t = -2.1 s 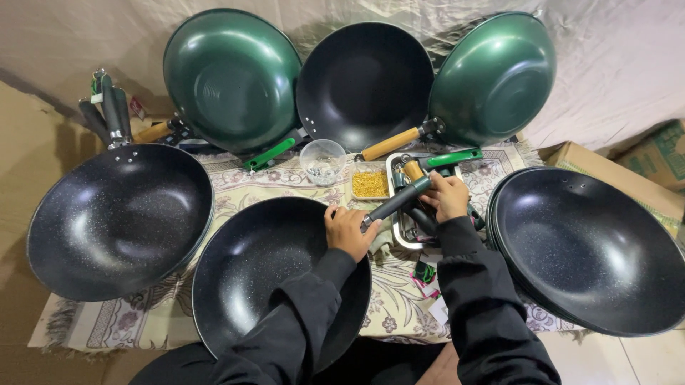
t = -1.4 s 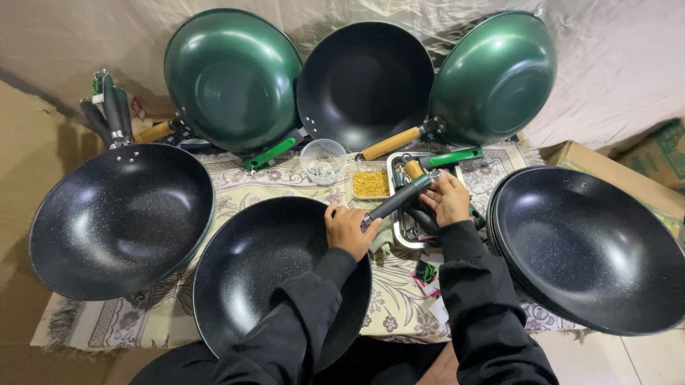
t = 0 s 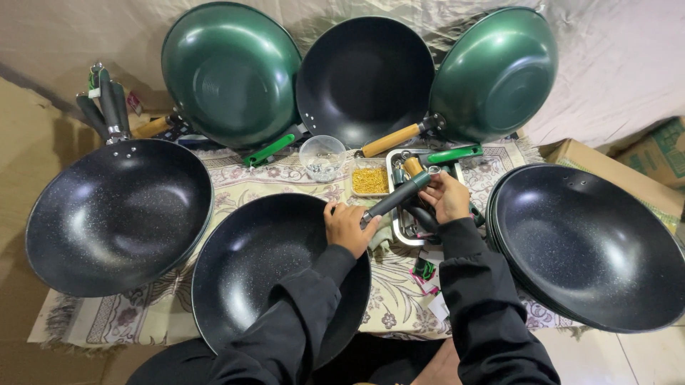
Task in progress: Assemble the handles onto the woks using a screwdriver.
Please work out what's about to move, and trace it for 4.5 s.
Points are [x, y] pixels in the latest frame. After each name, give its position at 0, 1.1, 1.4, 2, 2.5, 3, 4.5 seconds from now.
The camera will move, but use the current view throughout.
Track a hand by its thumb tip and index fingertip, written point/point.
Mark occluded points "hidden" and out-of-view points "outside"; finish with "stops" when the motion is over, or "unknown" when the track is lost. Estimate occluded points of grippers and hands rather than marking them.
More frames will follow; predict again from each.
right hand: [442, 171]/[433, 177] [440, 168]/[438, 177] [444, 172]/[437, 180] [429, 170]/[434, 178] [444, 170]/[436, 179] [442, 168]/[433, 165] [439, 173]/[438, 164]

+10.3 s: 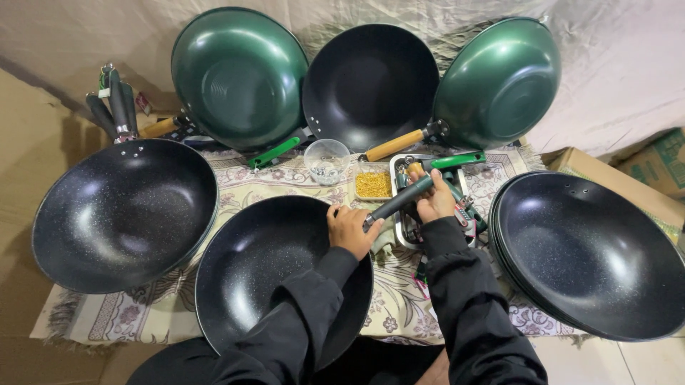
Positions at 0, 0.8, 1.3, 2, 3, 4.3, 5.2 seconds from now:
right hand: [435, 169]/[428, 172] [437, 190]/[439, 164] [439, 185]/[435, 169] [439, 179]/[434, 172] [441, 174]/[440, 172] [441, 176]/[438, 172] [444, 188]/[440, 173]

